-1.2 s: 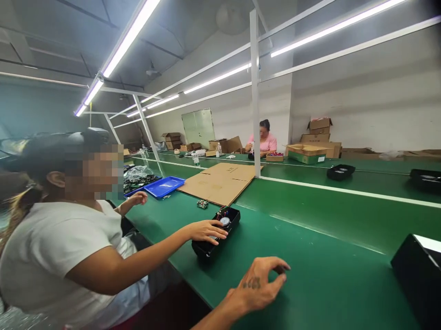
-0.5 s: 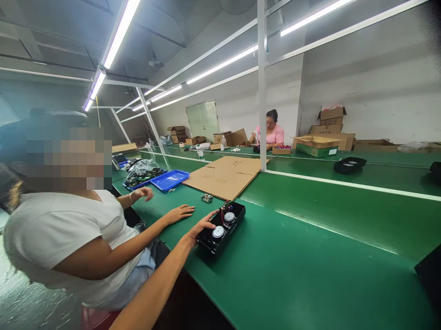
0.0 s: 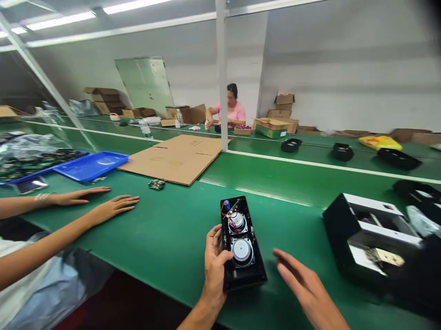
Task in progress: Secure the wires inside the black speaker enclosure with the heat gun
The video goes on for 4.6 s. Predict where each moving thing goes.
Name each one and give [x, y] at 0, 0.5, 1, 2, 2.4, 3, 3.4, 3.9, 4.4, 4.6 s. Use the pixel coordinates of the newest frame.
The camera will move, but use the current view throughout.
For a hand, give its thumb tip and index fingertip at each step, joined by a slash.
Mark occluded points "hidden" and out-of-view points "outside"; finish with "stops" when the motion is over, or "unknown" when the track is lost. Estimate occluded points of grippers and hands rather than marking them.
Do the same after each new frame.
black speaker enclosure: [241, 243] [266, 263] [278, 267] [279, 268] [282, 267] [281, 270] [281, 256] [281, 256] [285, 259] [283, 267]
left hand: [232, 253]/[220, 227] [246, 289]/[237, 257] [254, 273]/[250, 266] [247, 256]/[258, 262] [252, 282]/[260, 266] [250, 278]/[263, 280] [264, 264]/[259, 253] [266, 271]/[257, 256] [268, 274]/[263, 265] [264, 288]/[264, 276]

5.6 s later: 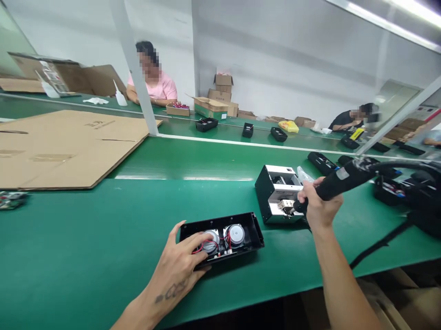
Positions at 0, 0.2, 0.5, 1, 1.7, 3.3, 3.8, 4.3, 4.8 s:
black corded power tool (heat gun): [336, 184] [318, 196] [315, 219] [292, 217] [343, 200] hidden hidden [263, 220] [305, 196]
left hand: [206, 256]/[209, 259] [211, 260]/[208, 261] [211, 261]/[208, 261] [211, 261]/[209, 261] [208, 255]/[207, 257] [219, 260]/[221, 252] [218, 264]/[222, 250] [218, 266]/[218, 255] [218, 267]/[212, 259]
right hand: [304, 179]/[314, 186] [289, 197]/[298, 195] [271, 219]/[280, 206] [255, 221]/[262, 211] [300, 193]/[314, 188] unknown

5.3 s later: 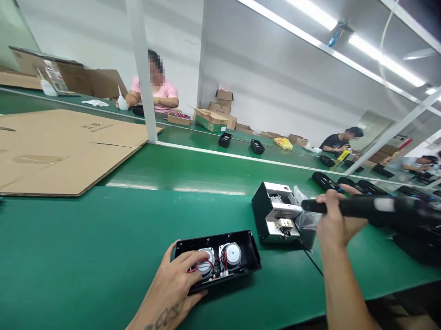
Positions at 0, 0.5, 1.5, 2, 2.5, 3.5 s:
black speaker enclosure: [217, 259] [214, 260] [218, 261] [216, 263] [220, 261] [217, 239]
black corded power tool (heat gun): [362, 208] [332, 220] [275, 230] hidden hidden [297, 216]
left hand: [202, 282]/[204, 279] [194, 279]/[199, 280] [212, 290]/[213, 280] [214, 284]/[215, 275] [211, 290]/[213, 279] [201, 226]/[193, 229]
right hand: [325, 189]/[339, 185] [306, 213]/[315, 212] [222, 242]/[232, 221] unknown

